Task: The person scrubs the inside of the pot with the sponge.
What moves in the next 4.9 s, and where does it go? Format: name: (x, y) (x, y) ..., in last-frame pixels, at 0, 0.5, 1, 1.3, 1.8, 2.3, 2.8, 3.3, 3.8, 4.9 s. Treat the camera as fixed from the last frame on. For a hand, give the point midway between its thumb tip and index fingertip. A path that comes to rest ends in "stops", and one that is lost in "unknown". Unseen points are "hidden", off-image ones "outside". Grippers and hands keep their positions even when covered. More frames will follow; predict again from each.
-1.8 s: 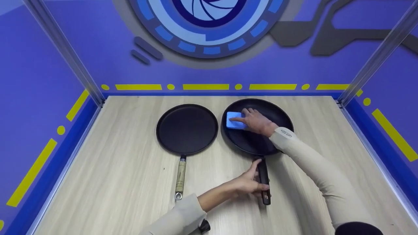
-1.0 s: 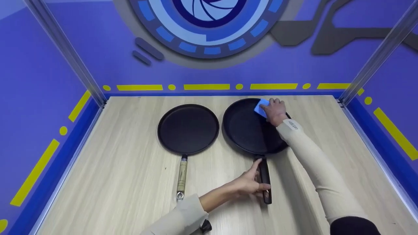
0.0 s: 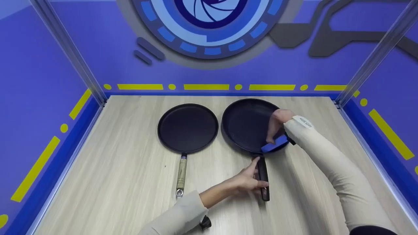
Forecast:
blue sponge: (275, 144) (253, 141) (234, 125) (239, 114) (240, 122) (237, 122) (237, 133) (260, 144) (286, 138) (256, 110)
right hand: (276, 141) (251, 142) (234, 126) (240, 116) (241, 126) (238, 124) (237, 132) (258, 146) (290, 138) (256, 113)

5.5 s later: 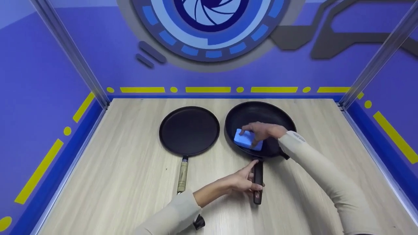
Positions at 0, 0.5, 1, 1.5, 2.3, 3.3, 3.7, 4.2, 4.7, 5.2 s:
blue sponge: (248, 140) (245, 129) (257, 118) (252, 139) (258, 116) (252, 123) (258, 126) (259, 144) (268, 122) (265, 142)
right hand: (248, 144) (247, 132) (260, 119) (253, 140) (260, 119) (256, 127) (261, 129) (261, 146) (271, 124) (265, 144)

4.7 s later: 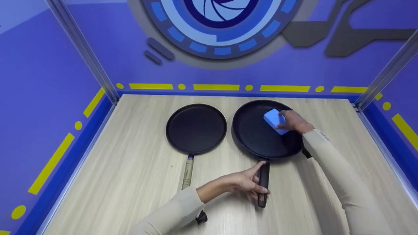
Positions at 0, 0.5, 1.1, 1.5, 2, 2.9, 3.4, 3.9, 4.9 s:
blue sponge: (277, 121) (273, 143) (261, 118) (287, 132) (259, 142) (278, 119) (287, 138) (263, 143) (255, 121)
right hand: (280, 124) (273, 145) (261, 121) (284, 132) (259, 144) (276, 121) (283, 134) (259, 144) (256, 123)

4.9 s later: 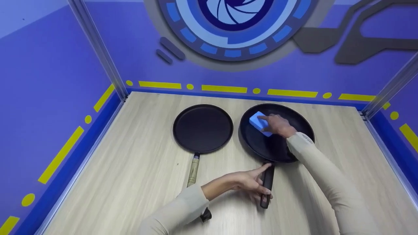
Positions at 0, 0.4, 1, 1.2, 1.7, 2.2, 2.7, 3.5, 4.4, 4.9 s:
blue sponge: (262, 123) (278, 122) (285, 134) (280, 142) (258, 138) (266, 119) (268, 129) (262, 141) (278, 133) (266, 146)
right hand: (262, 126) (279, 124) (286, 134) (280, 143) (259, 140) (270, 122) (270, 131) (265, 144) (281, 136) (270, 149)

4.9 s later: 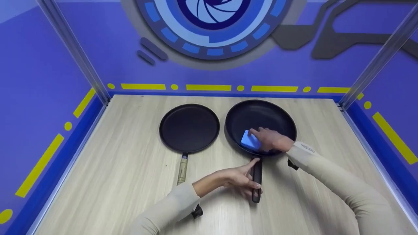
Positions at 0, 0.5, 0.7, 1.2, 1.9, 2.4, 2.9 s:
blue sponge: (253, 141) (270, 126) (271, 132) (256, 141) (270, 150) (294, 139) hidden
right hand: (257, 144) (271, 131) (271, 135) (256, 144) (267, 151) (292, 141) unknown

